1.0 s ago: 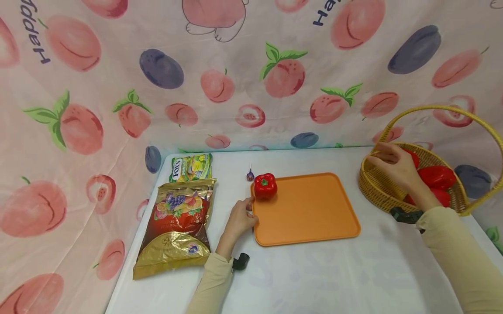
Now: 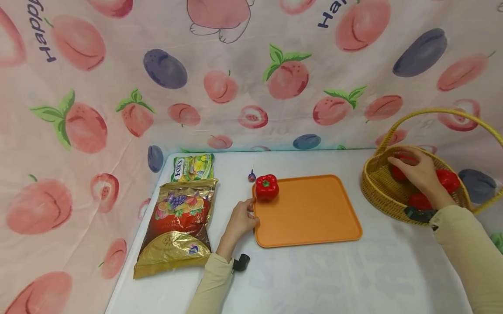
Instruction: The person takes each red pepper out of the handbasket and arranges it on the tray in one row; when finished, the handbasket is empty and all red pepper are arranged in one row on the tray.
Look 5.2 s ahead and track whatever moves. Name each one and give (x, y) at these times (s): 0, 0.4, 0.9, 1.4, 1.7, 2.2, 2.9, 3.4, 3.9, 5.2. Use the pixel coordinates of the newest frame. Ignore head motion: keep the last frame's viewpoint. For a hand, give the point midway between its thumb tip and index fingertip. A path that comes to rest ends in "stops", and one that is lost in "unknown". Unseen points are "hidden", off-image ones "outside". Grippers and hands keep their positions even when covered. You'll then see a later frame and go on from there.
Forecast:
red bell pepper: (402, 167) (402, 167) (402, 167) (401, 166) (399, 167) (393, 169) (389, 168) stops
right hand: (394, 154) (400, 151) (403, 149) (405, 149) (404, 151) (404, 157) (403, 160) stops

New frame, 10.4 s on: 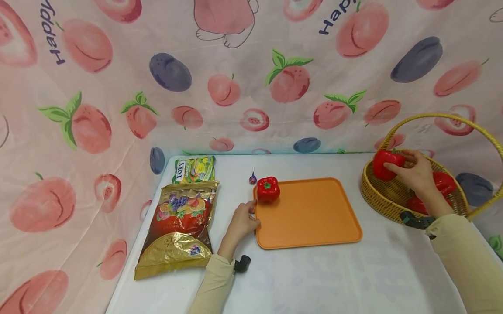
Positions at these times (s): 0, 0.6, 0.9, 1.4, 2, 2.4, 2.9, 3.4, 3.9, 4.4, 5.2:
red bell pepper: (387, 165) (384, 162) (383, 161) (378, 161) (372, 161) (370, 162) (367, 161) (365, 161) (360, 163) (354, 164) (347, 169)
right hand: (396, 155) (394, 153) (393, 153) (386, 152) (380, 153) (377, 154) (374, 154) (371, 154) (367, 155) (361, 157) (353, 161)

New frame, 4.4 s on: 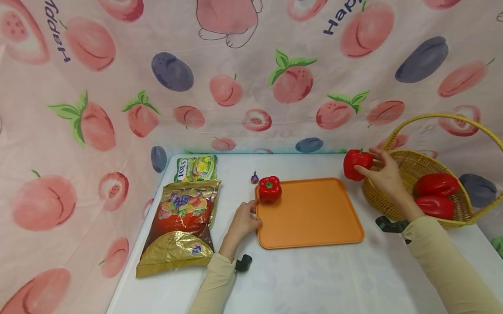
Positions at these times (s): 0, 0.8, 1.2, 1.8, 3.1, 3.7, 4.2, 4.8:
red bell pepper: (357, 165) (350, 169) (347, 169) (343, 171) (333, 176) (329, 176) (327, 178) (325, 180)
right hand: (364, 157) (356, 162) (354, 163) (350, 164) (340, 169) (334, 170) (333, 171) (329, 174)

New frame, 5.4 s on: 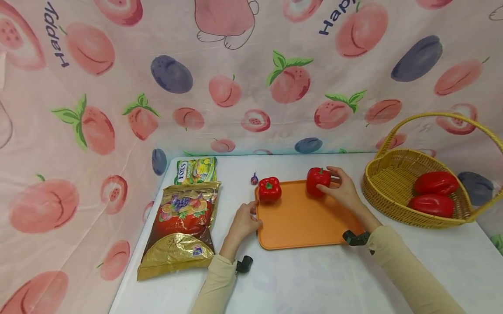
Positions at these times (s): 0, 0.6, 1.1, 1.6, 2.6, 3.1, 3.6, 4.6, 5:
red bell pepper: (318, 182) (315, 185) (314, 185) (311, 185) (306, 185) (301, 186) (298, 187) (295, 187) (294, 187)
right hand: (323, 176) (321, 178) (319, 178) (317, 179) (310, 181) (305, 181) (302, 183) unknown

